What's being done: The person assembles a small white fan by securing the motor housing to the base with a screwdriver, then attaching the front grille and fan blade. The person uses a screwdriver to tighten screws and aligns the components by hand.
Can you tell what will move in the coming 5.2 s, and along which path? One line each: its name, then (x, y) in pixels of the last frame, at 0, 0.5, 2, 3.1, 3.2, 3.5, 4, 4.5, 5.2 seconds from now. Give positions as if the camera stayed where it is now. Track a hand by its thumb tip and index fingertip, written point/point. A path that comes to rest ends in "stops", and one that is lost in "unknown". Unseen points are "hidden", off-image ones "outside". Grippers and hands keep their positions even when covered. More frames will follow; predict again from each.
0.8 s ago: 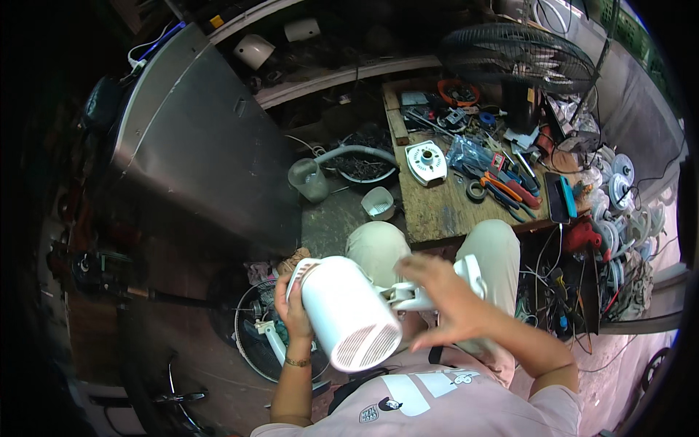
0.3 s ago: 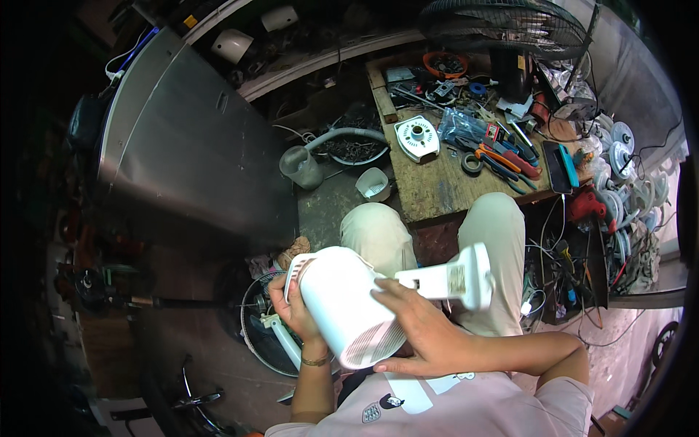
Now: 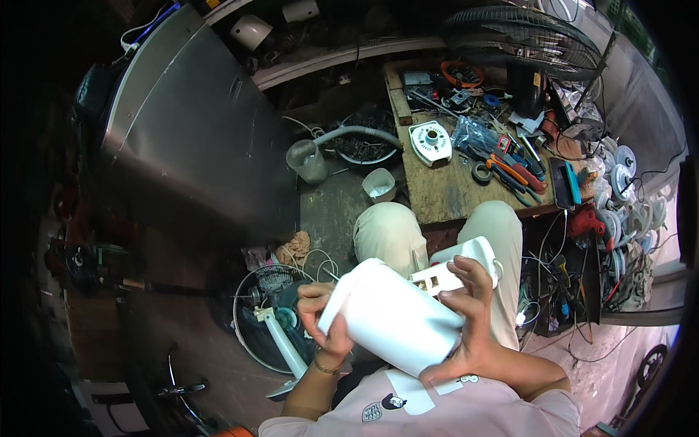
white fan body with motor housing and base: (395, 317) (488, 292) (543, 302) (526, 271) (525, 271) (527, 272) (521, 258) (500, 202) (526, 236)
left hand: (340, 315)/(327, 297) (360, 313)/(372, 254) (503, 229)/(529, 239) (431, 258)/(419, 233) (435, 259)/(422, 235) (435, 253)/(415, 240) (486, 343)/(473, 230) (512, 262)/(454, 181) (487, 266)/(482, 235)
right hand: (419, 370)/(448, 287) (542, 302)/(553, 259) (592, 315)/(574, 272) (578, 280)/(553, 246) (579, 280)/(553, 248) (564, 309)/(547, 256) (578, 260)/(544, 218) (558, 216)/(564, 158) (562, 255)/(574, 237)

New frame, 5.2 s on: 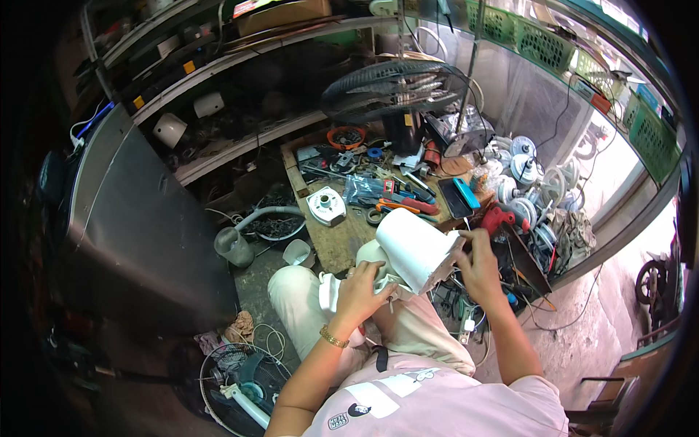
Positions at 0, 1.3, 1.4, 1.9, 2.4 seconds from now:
white fan body with motor housing and base: (417, 251) (310, 296) (312, 294) (310, 294) (295, 280)
left hand: (394, 287)/(381, 265) (346, 320)/(338, 285) (346, 322)/(336, 287) (344, 320)/(338, 291) (330, 305)/(325, 283)
right hand: (456, 253)/(463, 234) (374, 282)/(375, 275) (374, 279)/(378, 274) (369, 274)/(374, 269) (365, 232)/(362, 227)

